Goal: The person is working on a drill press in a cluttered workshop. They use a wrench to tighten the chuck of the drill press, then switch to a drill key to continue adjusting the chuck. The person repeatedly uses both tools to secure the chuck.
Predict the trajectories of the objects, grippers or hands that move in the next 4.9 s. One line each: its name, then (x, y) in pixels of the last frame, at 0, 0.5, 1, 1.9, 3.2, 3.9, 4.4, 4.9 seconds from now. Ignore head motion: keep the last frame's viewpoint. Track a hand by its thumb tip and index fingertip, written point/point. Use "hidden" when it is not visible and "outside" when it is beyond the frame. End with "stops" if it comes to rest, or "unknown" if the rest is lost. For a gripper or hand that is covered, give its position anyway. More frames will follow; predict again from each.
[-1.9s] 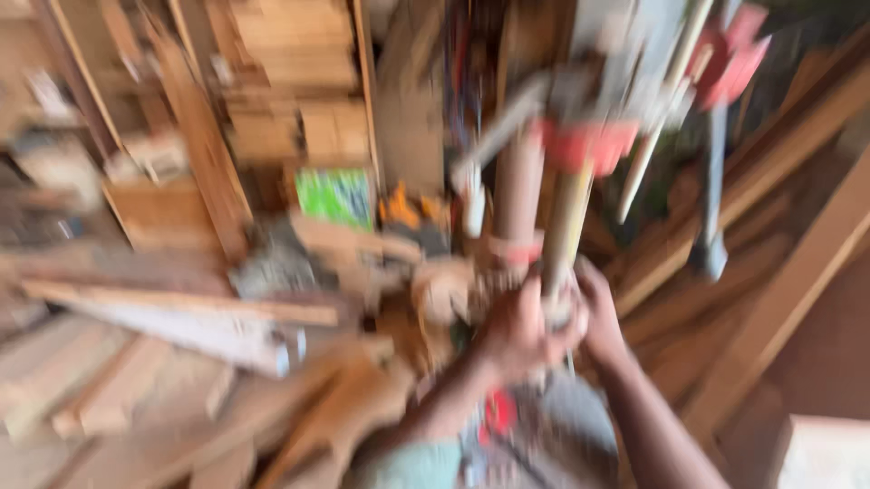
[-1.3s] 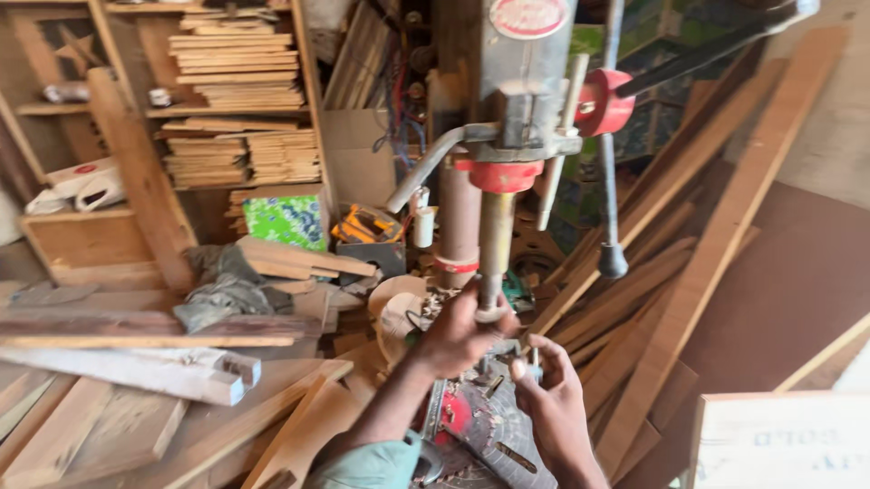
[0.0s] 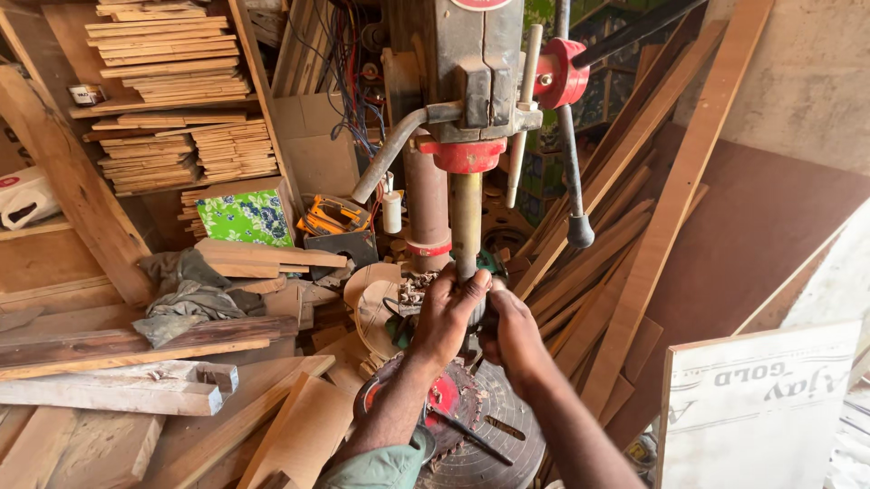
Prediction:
black T-handle chuck key: hidden hidden hidden (506, 311) (516, 308) (494, 295) (498, 292) (492, 309)
left hand: (484, 277)/(484, 291) (482, 283)/(479, 295) (466, 303)/(458, 297) (458, 345)/(457, 331) (459, 285)/(469, 293) (445, 283)/(471, 286) (433, 289)/(468, 285) (434, 301)/(481, 309)
right hand: (501, 283)/(480, 305) (500, 290)/(481, 298) (510, 312)/(502, 306) (498, 310)/(489, 314) (506, 317)/(504, 292) (504, 279)/(494, 308) (497, 292)/(493, 301) (510, 273)/(500, 313)

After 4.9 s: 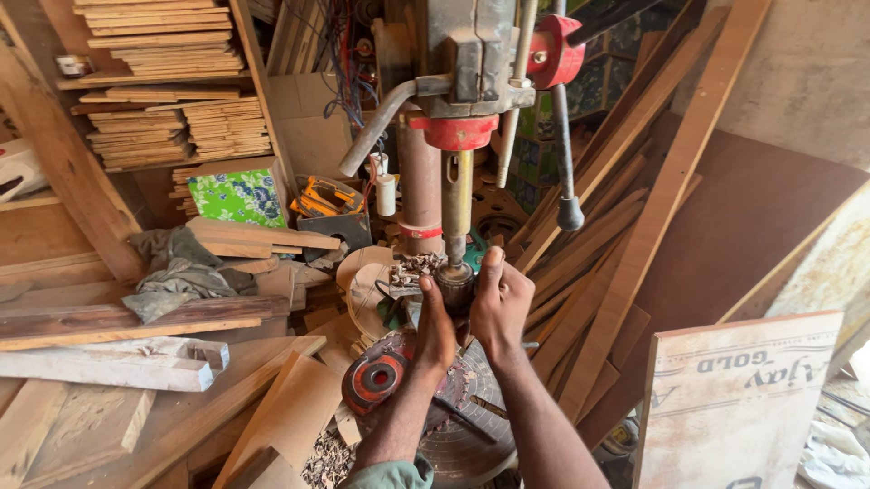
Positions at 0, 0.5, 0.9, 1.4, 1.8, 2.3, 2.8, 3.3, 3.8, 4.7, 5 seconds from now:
black T-handle chuck key: (478, 290) (472, 306) (467, 318) (495, 304) (503, 311) (504, 317) (509, 303) (497, 305) (493, 312) (547, 356) (490, 394)
shiny silver drill bit: hidden hidden hidden hidden hidden hidden hidden hidden (455, 326) (433, 347) (434, 370)
left hand: (422, 282)/(469, 291) (418, 283)/(461, 291) (423, 290)/(464, 294) (437, 303)/(467, 295) (467, 305)/(448, 283) (454, 282)/(472, 287) (428, 280)/(445, 271) (426, 252)/(472, 285) (420, 266)/(470, 284) (354, 287)/(398, 290) (343, 318)/(388, 329)
right hand: (497, 255)/(486, 295) (471, 338)/(478, 299) (479, 295)/(467, 324) (481, 315)/(482, 309) (518, 305)/(499, 329) (520, 310)/(496, 333) (503, 304)/(495, 311) (497, 302)/(483, 302) (472, 309)/(486, 315) (533, 353)/(536, 333) (477, 410)/(482, 379)

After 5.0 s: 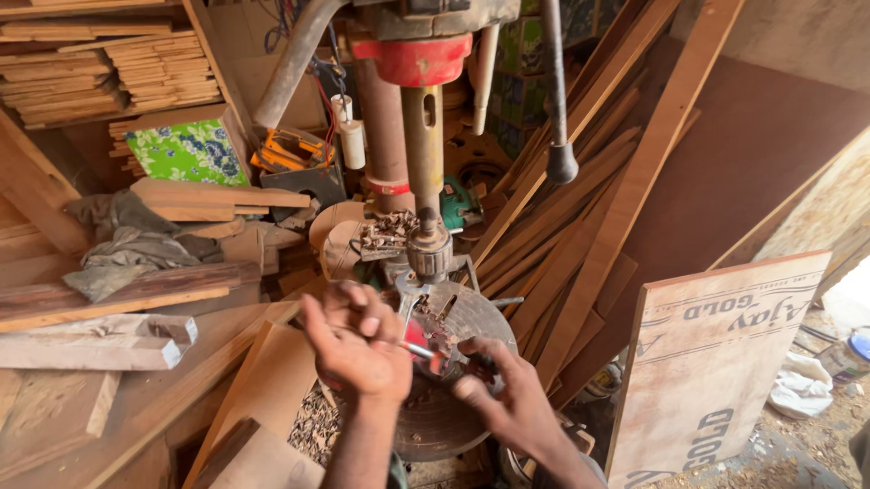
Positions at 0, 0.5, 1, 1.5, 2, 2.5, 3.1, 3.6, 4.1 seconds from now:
black T-handle chuck key: (478, 367) (468, 331) (468, 301) (468, 272) (495, 317) stops
shiny silver drill bit: (415, 349) (428, 337) hidden hidden hidden hidden hidden hidden hidden
left hand: (306, 298)/(360, 307) (331, 302)/(371, 310) (337, 356)/(346, 359) (433, 405)/(434, 381) (434, 365)/(439, 361) (442, 317)/(436, 310) (445, 311)/(442, 308) stops
right hand: (464, 385)/(469, 351) (445, 343)/(452, 329) (423, 227)/(420, 216) (461, 255)/(463, 250) (476, 314)/(476, 310) stops

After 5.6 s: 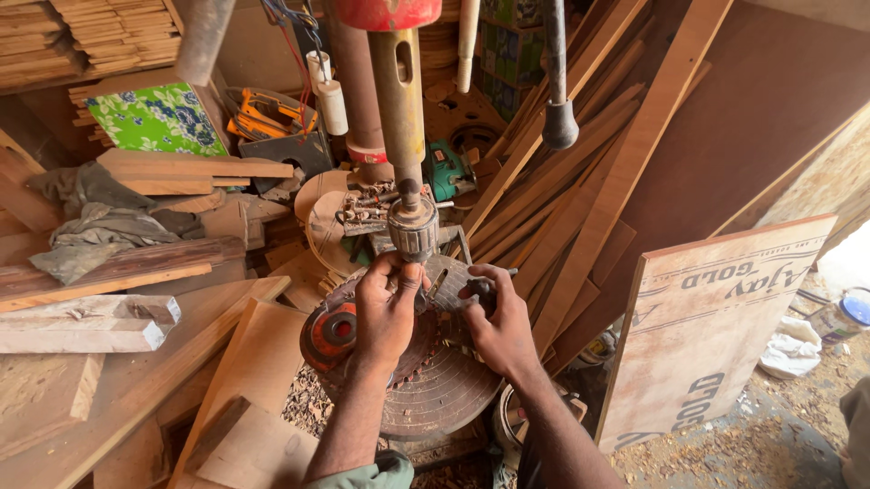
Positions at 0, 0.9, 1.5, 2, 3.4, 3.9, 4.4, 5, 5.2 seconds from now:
black T-handle chuck key: (476, 289) (449, 250) (435, 252) (437, 262) hidden (436, 259) (443, 261) (478, 282) (462, 317)
right hand: (472, 298)/(471, 273) (446, 263)/(458, 246) (435, 270)/(442, 260) (445, 276)/(444, 257) (449, 244)/(432, 252) (467, 227)/(461, 217) (450, 245)/(442, 219) (475, 258)/(468, 259) (459, 302)/(452, 304)

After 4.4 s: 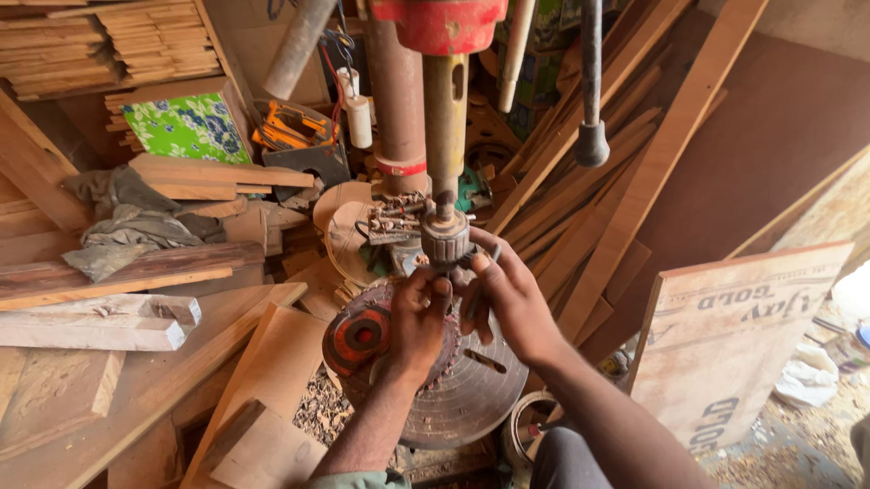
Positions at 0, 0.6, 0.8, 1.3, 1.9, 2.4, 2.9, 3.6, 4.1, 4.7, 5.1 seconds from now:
black T-handle chuck key: (478, 269) (513, 290) (491, 325) (469, 333) (471, 344) stops
left hand: (448, 281)/(457, 279) (449, 280)/(457, 281) (447, 280)/(457, 278) (446, 280)/(456, 277) (446, 279)/(455, 278) (445, 276)/(454, 280) (444, 275)/(456, 280) (443, 274)/(454, 277) (442, 277)/(451, 273) (447, 278)/(455, 280) (407, 257)/(422, 259)
right hand: (485, 254)/(475, 229) (509, 267)/(501, 268) (488, 310)/(479, 312) (481, 311)/(478, 303) (450, 264)/(477, 172) (439, 258)/(471, 180) (459, 259)/(487, 183) (458, 249)/(476, 197) (449, 246)/(491, 175) (431, 264)/(470, 177) (492, 291)/(489, 267)

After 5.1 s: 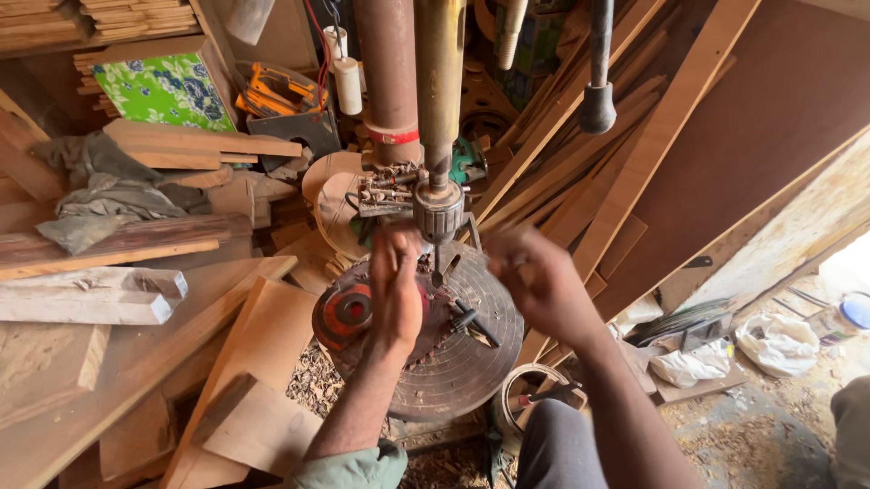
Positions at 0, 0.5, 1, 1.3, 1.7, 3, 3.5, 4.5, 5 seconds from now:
black T-handle chuck key: (468, 319) (482, 324) (533, 224) (508, 218) (478, 231) (493, 219) (483, 207) (480, 228) (486, 249)
ribbed metal drill chuck: (438, 212) (460, 227) (467, 220) (463, 218) (460, 216) (457, 216) (463, 216) (459, 217) (459, 226)
left hand: (400, 231)/(416, 235) (486, 181)/(473, 206) (482, 179)/(494, 189) (479, 176)/(497, 169) (476, 178)/(491, 174) (472, 177)/(483, 171) (478, 180)/(474, 186) (473, 176)/(473, 179) (475, 188)/(479, 195)
right hand: (489, 268)/(487, 244) (510, 332)/(477, 340) (531, 231)/(524, 219) (502, 228)/(498, 206) (488, 231)/(477, 204) (479, 262)/(490, 233) (479, 240)/(499, 234) (464, 270)/(477, 232) (482, 254)/(481, 239)

